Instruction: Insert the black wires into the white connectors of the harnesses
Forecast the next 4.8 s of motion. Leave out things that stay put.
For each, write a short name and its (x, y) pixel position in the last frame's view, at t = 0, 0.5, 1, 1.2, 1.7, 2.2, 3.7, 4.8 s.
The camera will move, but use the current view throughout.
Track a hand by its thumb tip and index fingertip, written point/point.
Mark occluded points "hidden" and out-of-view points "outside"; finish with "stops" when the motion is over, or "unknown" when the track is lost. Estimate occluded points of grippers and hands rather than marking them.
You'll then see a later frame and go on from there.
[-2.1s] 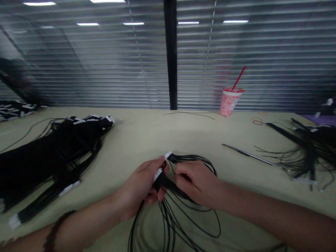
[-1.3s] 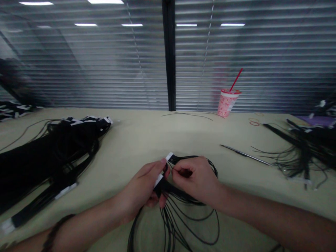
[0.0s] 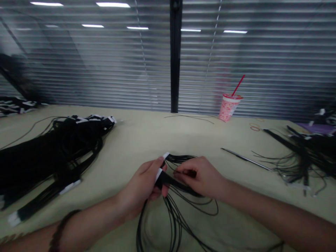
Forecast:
black wire harness with white connectors: (168, 180) (167, 178) (168, 176) (168, 174) (166, 173) (167, 181) (166, 182) (169, 185)
left hand: (167, 159)/(167, 175) (165, 157)/(168, 171) (164, 156)/(168, 169) (166, 160)/(168, 168) (166, 160)/(169, 167) (166, 155)/(168, 171) (168, 156)/(167, 174) (169, 158)/(169, 175)
right hand: (180, 174)/(183, 182) (192, 159)/(193, 149) (173, 198)/(175, 199) (176, 193)/(175, 197) (239, 109)/(236, 105) (192, 149)/(192, 158) (182, 179)/(189, 187) (179, 173)/(180, 178)

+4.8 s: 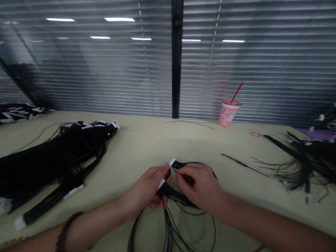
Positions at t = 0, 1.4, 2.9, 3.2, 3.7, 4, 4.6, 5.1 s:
black wire harness with white connectors: (169, 190) (170, 183) (168, 178) (169, 189) (168, 190) stops
left hand: (170, 164)/(170, 181) (166, 160)/(170, 176) (166, 160)/(169, 172) (170, 162)/(170, 178) stops
right hand: (179, 178)/(181, 184) (186, 164)/(196, 161) unknown

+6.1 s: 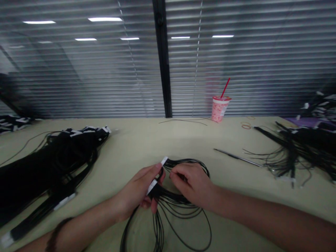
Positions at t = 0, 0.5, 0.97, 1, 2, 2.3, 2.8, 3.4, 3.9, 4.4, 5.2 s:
black wire harness with white connectors: (160, 192) (161, 191) (162, 195) (162, 195) (170, 182) (165, 185) (160, 188) (161, 190) (161, 188) (160, 192) (161, 194)
left hand: (163, 164)/(163, 181) (164, 164)/(164, 182) (165, 167)/(165, 186) (165, 167)/(165, 185) (168, 174)/(163, 174) (171, 177)/(166, 176) (160, 160)/(164, 179) (161, 164)/(166, 176) (161, 164)/(165, 170) (161, 165)/(163, 171) (161, 166)/(161, 173)
right hand: (174, 177)/(177, 184) (172, 174)/(174, 182) (171, 176)/(174, 183) (171, 176)/(173, 182) (175, 219)/(166, 217) (192, 184)/(185, 203) (203, 120)/(198, 120) (179, 186)/(180, 191) (179, 186)/(181, 191) (180, 186)/(180, 190) (179, 189)/(179, 193)

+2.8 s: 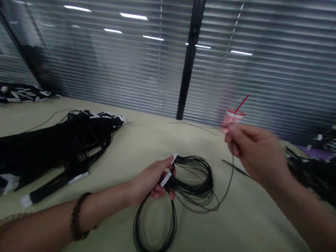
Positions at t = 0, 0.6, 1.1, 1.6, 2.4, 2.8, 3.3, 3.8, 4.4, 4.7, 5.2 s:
black wire harness with white connectors: (175, 184) (172, 187) (172, 185) (171, 189) (171, 191) (171, 189) (172, 199) stops
left hand: (175, 158)/(176, 177) (175, 162)/(176, 175) (175, 162)/(176, 169) (176, 163)/(176, 169) (175, 164)/(173, 171) (174, 162)/(173, 171) (181, 173)/(179, 180) (180, 177)/(179, 182) (180, 183)/(180, 189) stops
right hand: (229, 129)/(223, 127) (188, 187)/(189, 192) (190, 187)/(191, 192) (189, 187)/(190, 191) (188, 190)/(188, 193) (188, 189)/(189, 193) (182, 181)/(183, 188) (184, 183)/(185, 189) (184, 186)/(183, 193) stops

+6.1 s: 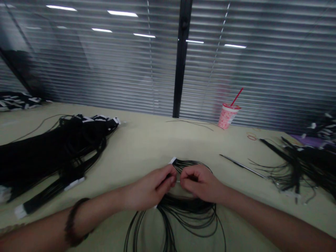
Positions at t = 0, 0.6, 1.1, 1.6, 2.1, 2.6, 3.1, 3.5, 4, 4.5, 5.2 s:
black wire harness with white connectors: (169, 202) (169, 200) (169, 201) (169, 201) (169, 204) (169, 205) (169, 202) (170, 198) (180, 225) (180, 228) (181, 228)
left hand: (176, 179)/(175, 186) (178, 184)/(177, 188) (179, 184)/(177, 187) (178, 186)/(177, 189) (178, 183)/(175, 188) (178, 184)/(176, 188) (173, 170)/(171, 184) (175, 163)/(177, 158) (175, 170)/(175, 170) (177, 171)/(177, 167) (177, 173)/(178, 168)
right hand: (185, 184)/(185, 190) (183, 185)/(184, 193) (180, 185)/(181, 186) (180, 186)/(181, 184) (178, 183)/(180, 183) (178, 184)/(181, 185) (181, 168)/(183, 171) (181, 177)/(178, 178) (184, 175)/(181, 174) (184, 181)/(180, 178) (183, 180)/(183, 182)

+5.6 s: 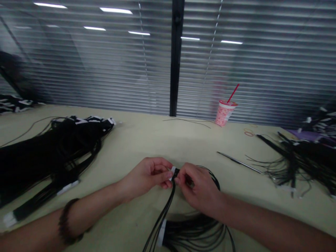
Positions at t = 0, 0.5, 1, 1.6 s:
right hand: (180, 179)/(183, 183) (180, 181)/(179, 184) (182, 186)/(179, 187) (181, 180)/(177, 182)

